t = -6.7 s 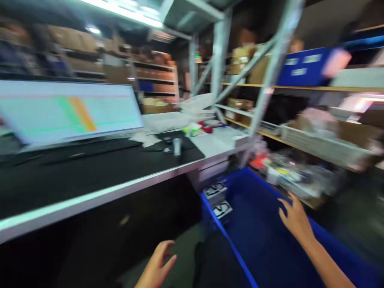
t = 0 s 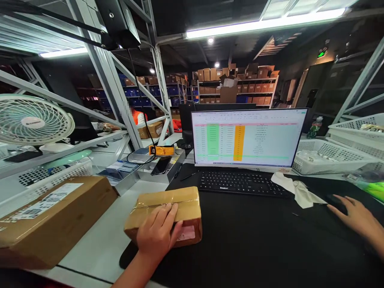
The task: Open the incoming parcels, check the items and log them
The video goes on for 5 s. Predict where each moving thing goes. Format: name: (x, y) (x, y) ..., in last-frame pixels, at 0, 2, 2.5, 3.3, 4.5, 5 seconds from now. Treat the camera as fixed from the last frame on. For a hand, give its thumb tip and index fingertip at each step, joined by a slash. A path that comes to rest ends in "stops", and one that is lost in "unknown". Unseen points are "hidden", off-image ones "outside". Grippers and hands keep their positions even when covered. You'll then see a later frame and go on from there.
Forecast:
small taped cardboard parcel: (165, 216) (164, 225) (157, 229) (164, 222) (166, 228) (131, 278)
slim black knife: (305, 217) (173, 200) (153, 205) hidden (211, 168) (173, 230)
left hand: (179, 216)/(178, 204) (170, 232)/(165, 222) (165, 235)/(162, 226) (166, 216)/(163, 224) (180, 260)/(173, 222) (131, 247)/(126, 249)
right hand: (333, 202)/(337, 197) (188, 206)/(177, 197) (175, 211)/(158, 202) unknown

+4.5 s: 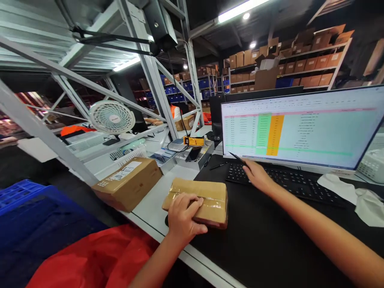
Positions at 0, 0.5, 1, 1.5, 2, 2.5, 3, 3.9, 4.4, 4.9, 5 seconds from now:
small taped cardboard parcel: (197, 203) (172, 232) (178, 234) (191, 227) (190, 226) (187, 227) (174, 235) (185, 229) (190, 228) (171, 209) (170, 203)
slim black knife: (238, 159) (193, 210) (226, 206) (218, 252) (237, 192) (259, 223) stops
light blue product box: hidden hidden hidden hidden hidden hidden (170, 226) (170, 226) (185, 218) (187, 203) (186, 199)
left hand: (207, 230)/(202, 201) (172, 210)/(169, 211) (155, 231)/(159, 227) (170, 223)/(181, 211) (171, 222)/(181, 215) (171, 219)/(175, 221) (156, 230)/(155, 244) (164, 230)/(168, 205) (168, 203)/(170, 196) (155, 221)/(141, 206) (161, 229)/(147, 225)
right hand: (244, 166)/(237, 160) (193, 215)/(196, 218) (232, 209)/(225, 207) (246, 238)/(226, 235) (258, 198)/(244, 191) (225, 214)/(214, 203) (190, 227)/(194, 230) (212, 227)/(227, 239) (193, 235)/(199, 211) (200, 230)/(195, 182) (196, 222)/(194, 181)

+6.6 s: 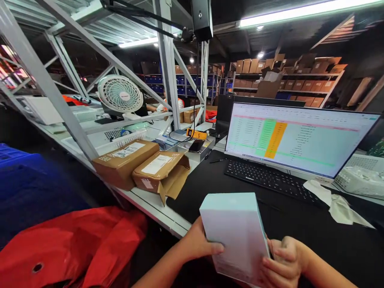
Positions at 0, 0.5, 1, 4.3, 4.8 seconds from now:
light blue product box: (235, 236) (232, 202) (215, 188) hidden hidden
gray handheld barcode scanner: hidden hidden (308, 229) outside outside
left hand: (221, 250)/(217, 215) (221, 215)/(212, 194) (213, 197)/(201, 187) unknown

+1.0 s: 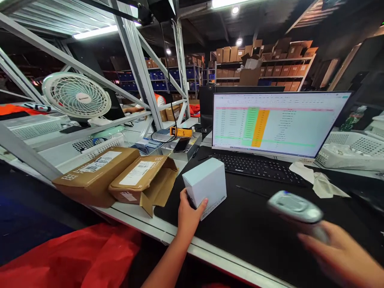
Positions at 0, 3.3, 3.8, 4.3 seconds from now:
gray handheld barcode scanner: (298, 214) outside stops
right hand: (287, 236)/(288, 236) (281, 177)/(278, 174) (280, 172)/(282, 166) (360, 202)/(371, 195)

